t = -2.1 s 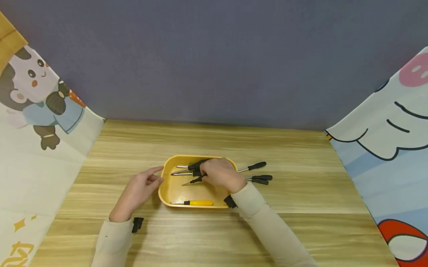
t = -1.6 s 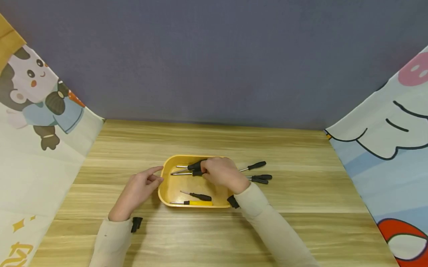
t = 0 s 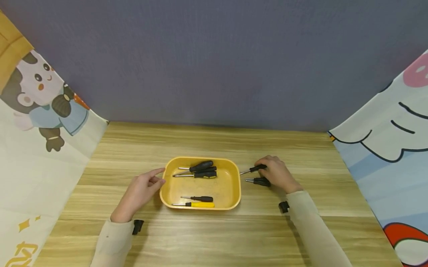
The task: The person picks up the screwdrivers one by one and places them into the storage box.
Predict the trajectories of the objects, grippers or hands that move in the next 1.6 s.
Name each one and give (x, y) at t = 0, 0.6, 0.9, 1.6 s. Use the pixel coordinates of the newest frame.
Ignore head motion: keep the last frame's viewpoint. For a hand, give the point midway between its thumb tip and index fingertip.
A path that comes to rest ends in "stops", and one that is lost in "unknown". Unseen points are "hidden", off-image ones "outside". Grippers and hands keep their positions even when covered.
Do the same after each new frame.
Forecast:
long black-handled screwdriver: (253, 169) (254, 163) (249, 158) (210, 151)
right hand: (259, 169) (260, 165) (256, 160) (218, 153)

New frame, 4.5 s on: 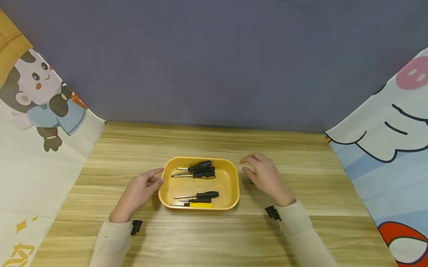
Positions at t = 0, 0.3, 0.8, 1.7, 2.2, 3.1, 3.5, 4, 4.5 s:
short black screwdriver with rounded handle: (257, 179) (257, 179) (257, 179) (259, 179) (259, 179) (247, 162) (220, 158) (197, 160) (195, 174)
right hand: (243, 167) (257, 172) (267, 178) (268, 179) (268, 179) (254, 165) (227, 159) (205, 161) (202, 174)

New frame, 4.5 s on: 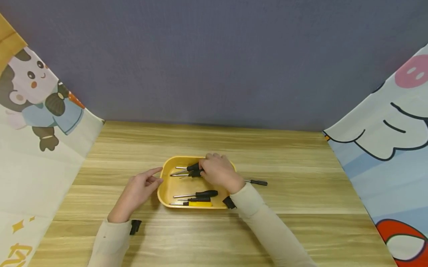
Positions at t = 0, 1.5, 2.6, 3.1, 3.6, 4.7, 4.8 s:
short black screwdriver with rounded handle: (194, 173) (198, 185) stops
slim black screwdriver: (256, 182) hidden (255, 182) (255, 182) (256, 182) (228, 159) (221, 158)
right hand: (201, 173) (228, 168) (263, 184) (262, 184) (263, 184) (235, 161) (228, 160)

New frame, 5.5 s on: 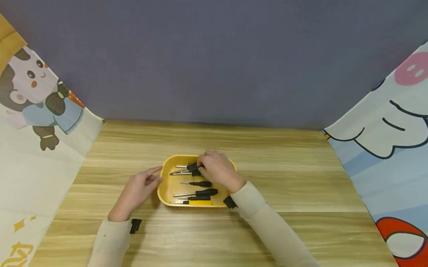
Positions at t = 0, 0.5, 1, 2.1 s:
slim black screwdriver: (192, 170) (196, 173) (203, 177) (205, 177)
right hand: (200, 169) (204, 175) (204, 172) (225, 168)

